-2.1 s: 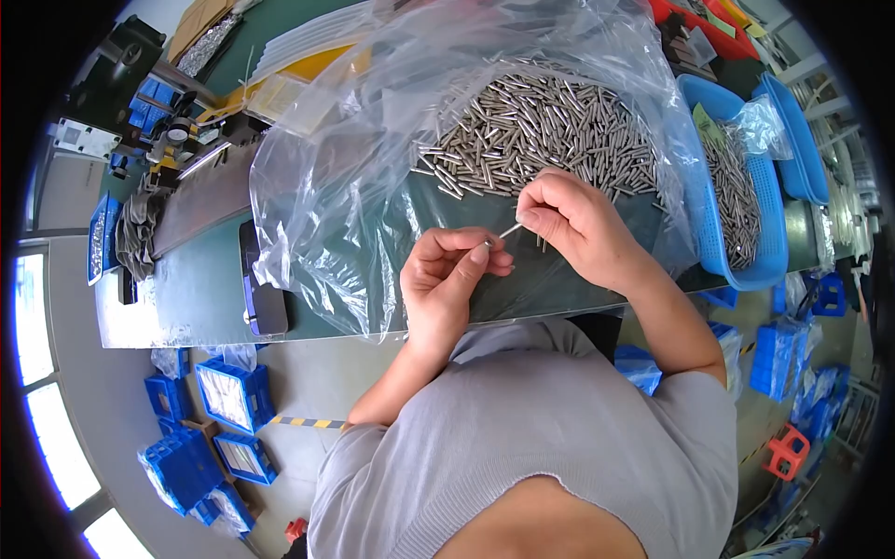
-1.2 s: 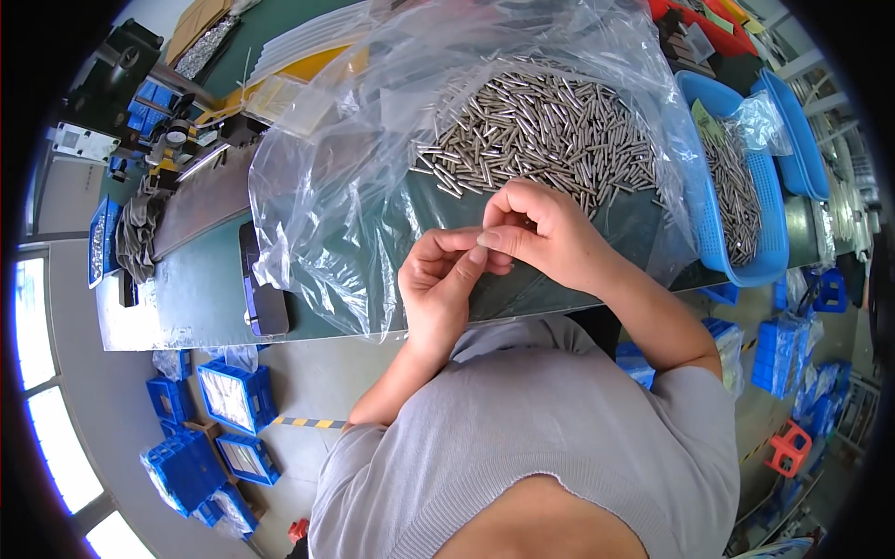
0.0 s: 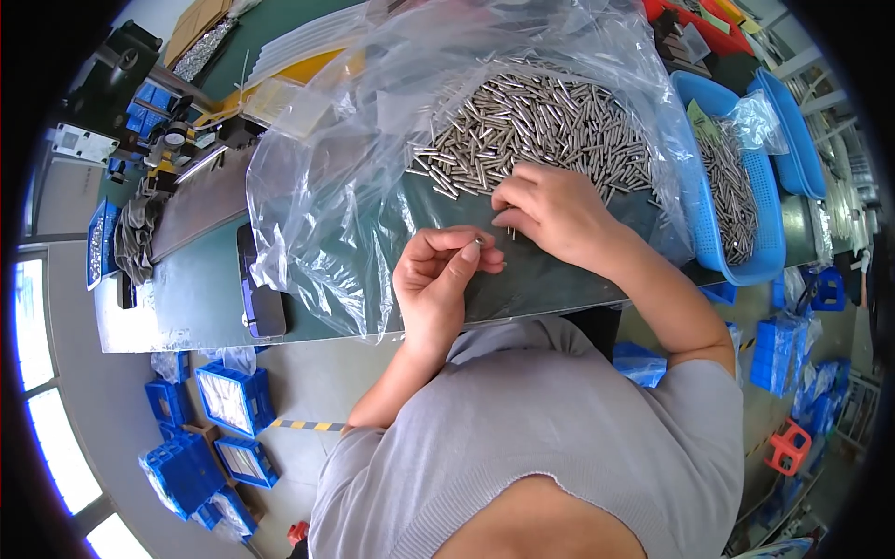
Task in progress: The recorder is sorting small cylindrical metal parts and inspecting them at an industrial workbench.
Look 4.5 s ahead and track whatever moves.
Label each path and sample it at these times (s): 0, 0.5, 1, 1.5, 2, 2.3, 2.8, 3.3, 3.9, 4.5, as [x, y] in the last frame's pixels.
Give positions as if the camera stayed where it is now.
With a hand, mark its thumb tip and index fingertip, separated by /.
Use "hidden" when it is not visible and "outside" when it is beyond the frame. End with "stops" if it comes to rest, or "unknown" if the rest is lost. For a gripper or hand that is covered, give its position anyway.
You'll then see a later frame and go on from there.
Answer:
silver metal pin: [508, 231] [505, 223] [493, 236] [480, 237] [531, 218] [556, 209] hidden hidden hidden hidden
silver metal pin: [515, 233] [515, 233] [515, 233] [515, 233] [515, 233] [515, 233] [499, 233] [483, 232] [472, 235] hidden
right hand: [508, 219]/[514, 206] [523, 223]/[521, 210] [512, 221]/[521, 215] [490, 230]/[502, 223] [492, 233]/[498, 232] [533, 183]/[528, 187] [502, 216]/[509, 209] [500, 217]/[494, 215] [487, 234]/[484, 230] [443, 189]/[452, 174]

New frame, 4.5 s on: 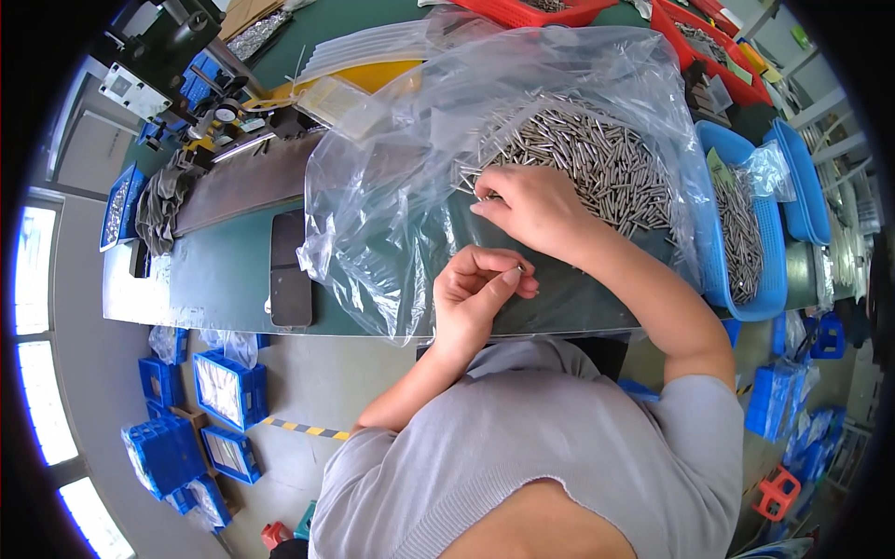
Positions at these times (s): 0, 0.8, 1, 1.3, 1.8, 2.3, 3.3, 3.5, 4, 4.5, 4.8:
silver metal pin: hidden hidden hidden hidden hidden hidden [537, 235] [533, 238] [520, 248] [565, 228] [592, 216]
left hand: [511, 272]/[512, 265] [501, 269]/[502, 263] stops
right hand: [483, 208]/[492, 196] [527, 247]/[530, 231] [517, 239]/[526, 229] [536, 223]/[529, 226] [528, 238]/[523, 239] [520, 251]/[518, 252] [600, 239]/[600, 224] [532, 248]/[537, 236] [536, 236]/[538, 235] [520, 256]/[525, 255] [604, 198]/[590, 205]

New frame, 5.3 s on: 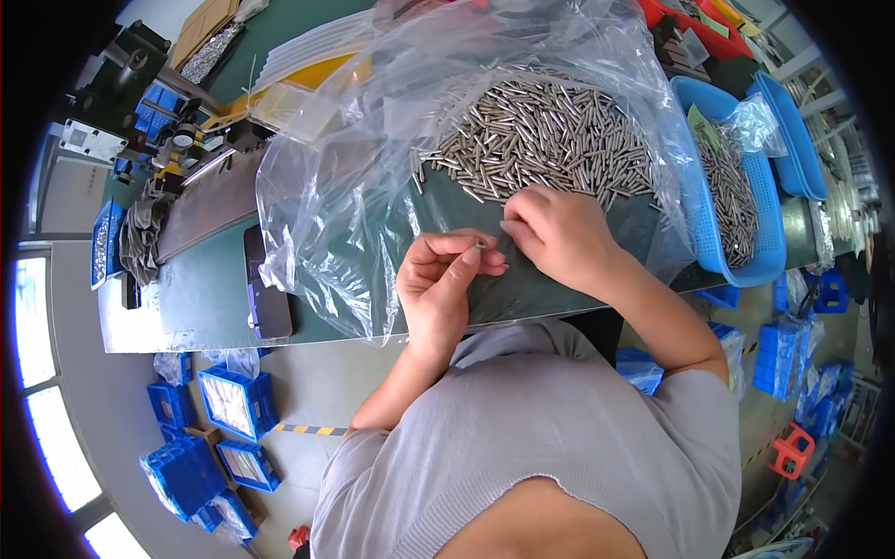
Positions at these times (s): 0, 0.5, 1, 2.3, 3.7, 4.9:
silver metal pin: [506, 231] [489, 238] [543, 197] hidden hidden hidden
right hand: [512, 230]/[518, 217] [503, 227]/[500, 225] [546, 179]/[533, 181] [526, 236]/[528, 228] [527, 218]/[529, 209] [514, 215]/[517, 217]

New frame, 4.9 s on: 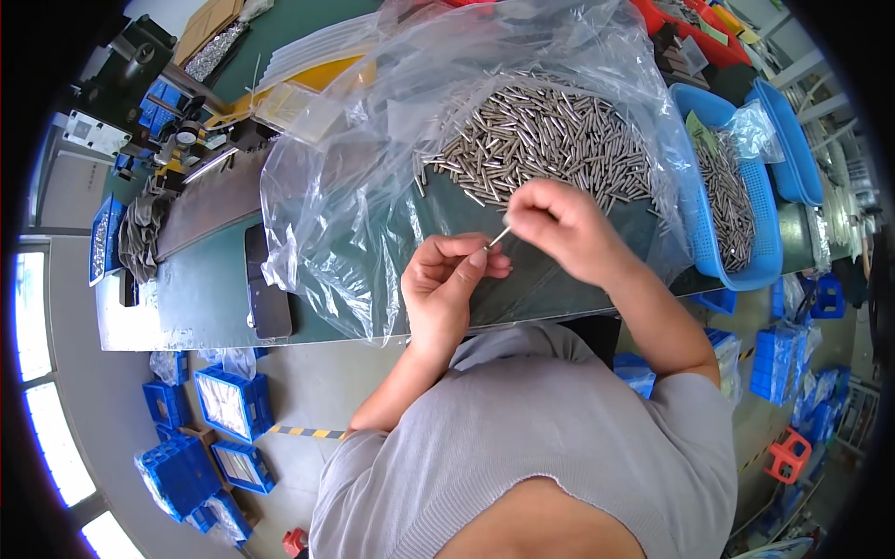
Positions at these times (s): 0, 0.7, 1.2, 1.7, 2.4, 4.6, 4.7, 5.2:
small metal ring gauge: [487, 249] [483, 246] [485, 248] [487, 248] [490, 241] [492, 251] [488, 251] [505, 277]
silver metal pin: hidden [504, 215] [499, 242] hidden hidden hidden hidden hidden
left hand: [476, 251]/[479, 245] [474, 251]/[477, 245] [478, 251]/[481, 244] [481, 250]/[484, 242] [479, 247]/[482, 238] [482, 256]/[483, 249] [481, 257]/[481, 250] [495, 284]/[497, 276]
right hand: [515, 219]/[519, 221] [523, 219]/[523, 212] [519, 231]/[524, 224] [504, 245]/[507, 236] [761, 177]/[762, 164] [468, 204]/[475, 186] [479, 212]/[480, 199] [459, 213]/[461, 198]

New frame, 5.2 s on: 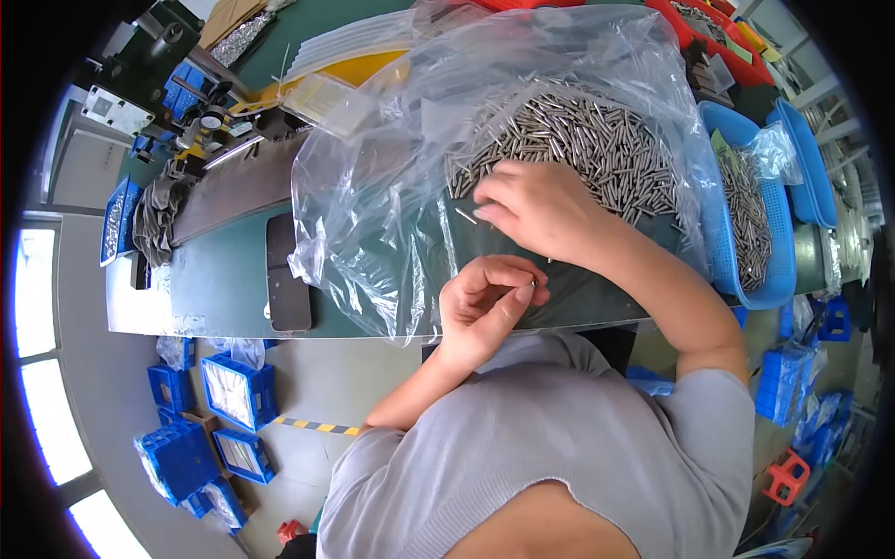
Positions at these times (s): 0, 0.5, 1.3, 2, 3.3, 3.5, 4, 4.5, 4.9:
small metal ring gauge: [533, 282] [499, 252] [496, 242] [486, 244] [491, 256] [481, 244] [507, 249] [504, 252] [495, 250]
silver metal pin: [466, 215] [523, 205] [526, 258] hidden hidden hidden hidden hidden hidden
silver metal pin: hidden hidden hidden hidden hidden hidden [509, 245] [526, 223] hidden
left hand: [522, 289]/[525, 281] [488, 260]/[489, 254] [487, 246]/[490, 237] [483, 247]/[484, 241] [479, 263]/[478, 255] [473, 249]/[477, 242] [494, 249]/[500, 243] [495, 254]/[498, 248] [486, 253]/[489, 247]
right hand: [487, 216]/[490, 200] [529, 199]/[525, 193] [519, 239]/[519, 233] [498, 240]/[504, 232] [515, 209]/[522, 201] [527, 202]/[534, 197] [524, 240]/[527, 236] [546, 206]/[547, 209] [529, 216]/[526, 204]

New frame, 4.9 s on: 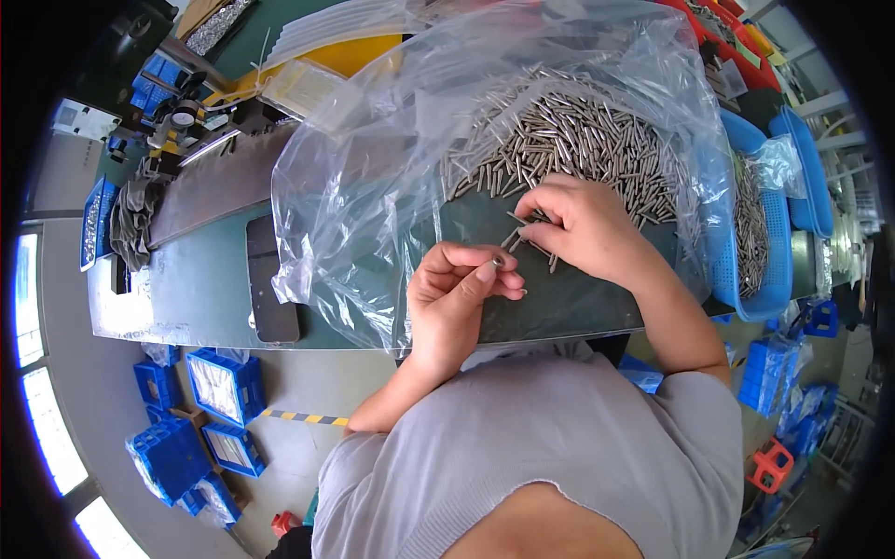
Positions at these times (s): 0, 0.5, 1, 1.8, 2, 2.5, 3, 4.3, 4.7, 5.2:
silver metal pin: hidden [524, 213] [511, 253] hidden hidden hidden hidden hidden hidden hidden
silver metal pin: [517, 219] [490, 218] [490, 218] [490, 218] [490, 218] [490, 218] [509, 235] hidden hidden hidden
right hand: [531, 222]/[529, 208] [539, 204]/[546, 201] [522, 234]/[529, 231] [503, 255]/[513, 249] [502, 254]/[514, 251] [521, 205]/[518, 198] [530, 225]/[532, 221] [511, 237]/[512, 225] [519, 239]/[512, 237] [520, 234]/[518, 233]

